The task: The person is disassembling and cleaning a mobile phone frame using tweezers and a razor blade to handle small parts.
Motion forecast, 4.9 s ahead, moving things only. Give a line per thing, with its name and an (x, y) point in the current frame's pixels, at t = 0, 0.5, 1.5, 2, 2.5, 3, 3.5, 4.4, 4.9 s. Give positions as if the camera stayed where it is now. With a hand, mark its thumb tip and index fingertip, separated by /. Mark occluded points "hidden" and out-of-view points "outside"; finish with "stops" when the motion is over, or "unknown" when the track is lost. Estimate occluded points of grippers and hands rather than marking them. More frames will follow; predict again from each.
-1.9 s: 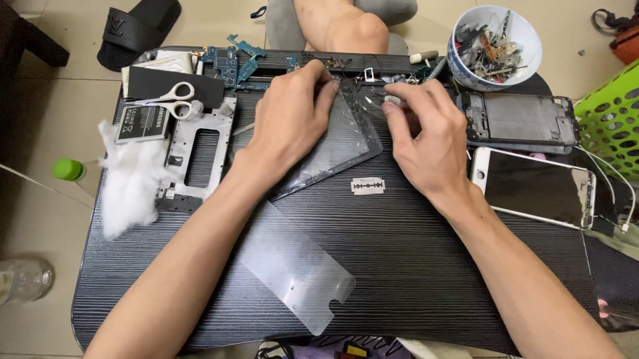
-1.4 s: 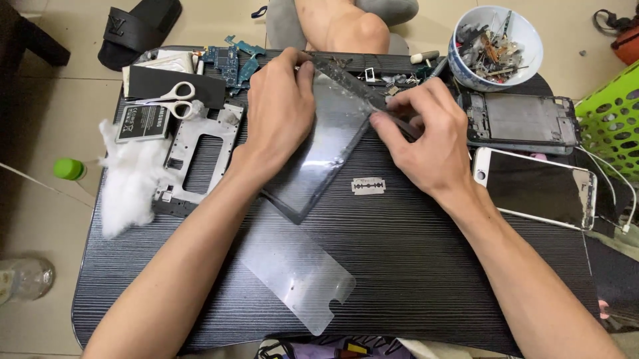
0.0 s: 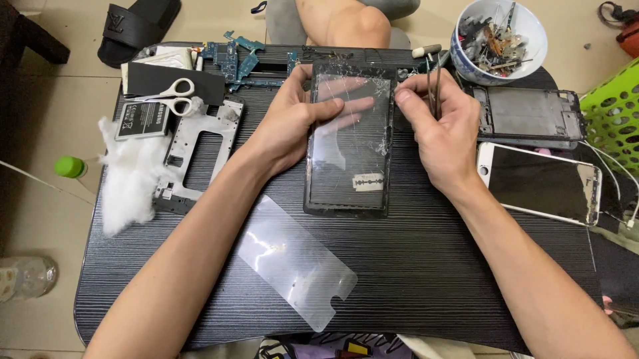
curved metal tweezers: (434, 88) (443, 78) (418, 90) (411, 91) (411, 89) (410, 89) (407, 95) (407, 97) (404, 85)
left hand: (339, 105)/(330, 74) (338, 106)/(330, 73) (333, 88)/(336, 74) (342, 98)/(339, 67) (340, 97)/(338, 69) (342, 98)/(339, 69) (340, 103)/(333, 65) (341, 109)/(340, 79) (337, 98)/(335, 69)
right hand: (403, 96)/(400, 95) (428, 93)/(419, 105) (409, 91)/(407, 80) (406, 96)/(403, 85) (406, 95)/(403, 83) (405, 96)/(398, 80) (404, 98)/(393, 86) (406, 100)/(395, 91) (404, 89)/(403, 79)

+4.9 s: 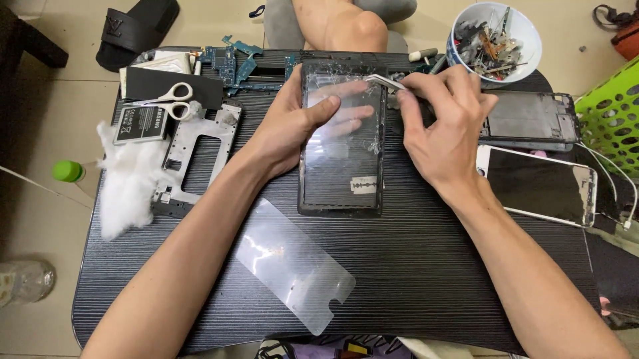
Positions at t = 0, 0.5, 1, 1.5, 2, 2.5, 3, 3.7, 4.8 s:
curved metal tweezers: (401, 88) (405, 94) (406, 96) (403, 94) (402, 92) (399, 101) (395, 102) stops
left hand: (335, 102)/(334, 73) (336, 110)/(337, 82) (337, 113)/(338, 83) (336, 108)/(333, 82) (342, 105)/(335, 76) (337, 100)/(347, 86) (336, 101)/(345, 85) stops
right hand: (401, 92)/(401, 82) (404, 95)/(403, 92) (404, 98)/(403, 95) (401, 96)/(399, 90) (398, 92)/(397, 86) (389, 103)/(397, 100) (386, 95)/(394, 101) (386, 92)/(394, 105) (390, 91)/(391, 101)

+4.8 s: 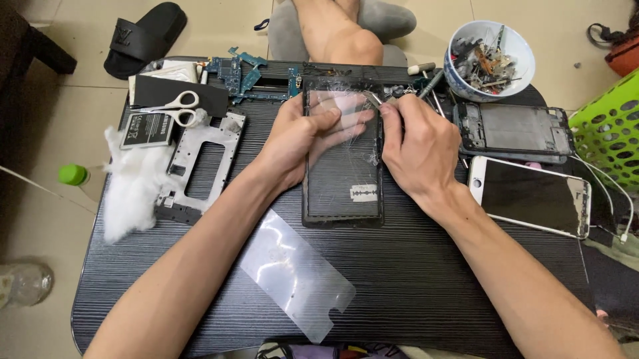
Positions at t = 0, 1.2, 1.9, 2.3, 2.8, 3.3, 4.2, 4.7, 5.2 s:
cracked glass screen panel with black border: (342, 152) (342, 153) (336, 152) (333, 157) (332, 161) (337, 163) (334, 162) stops
left hand: (337, 111)/(343, 93) (336, 113)/(344, 95) (333, 116)/(344, 99) (329, 118)/(343, 102) (329, 124)/(343, 110) (350, 130)/(344, 107) (359, 123)/(356, 102) (356, 122)/(345, 101) (349, 118)/(355, 96)
right hand: (389, 104)/(390, 113) (388, 101)/(396, 112) (382, 105)/(394, 116) (387, 108)/(394, 106) (387, 105)/(392, 97) (380, 114)/(380, 105) (389, 104)/(385, 98) (391, 105)/(390, 101) (396, 106)/(396, 97)

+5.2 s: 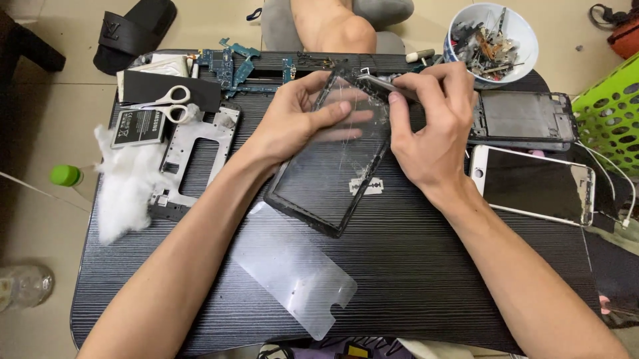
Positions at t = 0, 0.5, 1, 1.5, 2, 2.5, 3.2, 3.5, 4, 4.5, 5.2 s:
cracked glass screen panel with black border: (330, 152) (329, 150) (329, 151) (326, 153) (322, 158) (322, 160) (322, 161) (324, 155) (324, 156) (322, 160) (320, 162)
curved metal tweezers: (393, 90) (392, 90) (394, 90) (393, 92) (394, 96) (395, 101) (393, 102) (388, 99) (387, 100) (387, 104) (387, 106)
left hand: (347, 108)/(353, 85) (343, 107)/(352, 81) (342, 106)/(351, 84) (342, 109)/(350, 86) (341, 113)/(351, 94) (343, 117)/(355, 97) (343, 116)/(355, 101) (343, 103)/(349, 89) stops
right hand: (396, 95)/(396, 85) (394, 95)/(394, 85) (392, 95)/(397, 84) (391, 95)/(392, 88) (391, 99)/(392, 92) (393, 101)/(394, 94) (392, 102)/(392, 97) (386, 103)/(387, 96) (376, 96)/(389, 100) (377, 97)/(386, 103) (379, 96)/(384, 107)

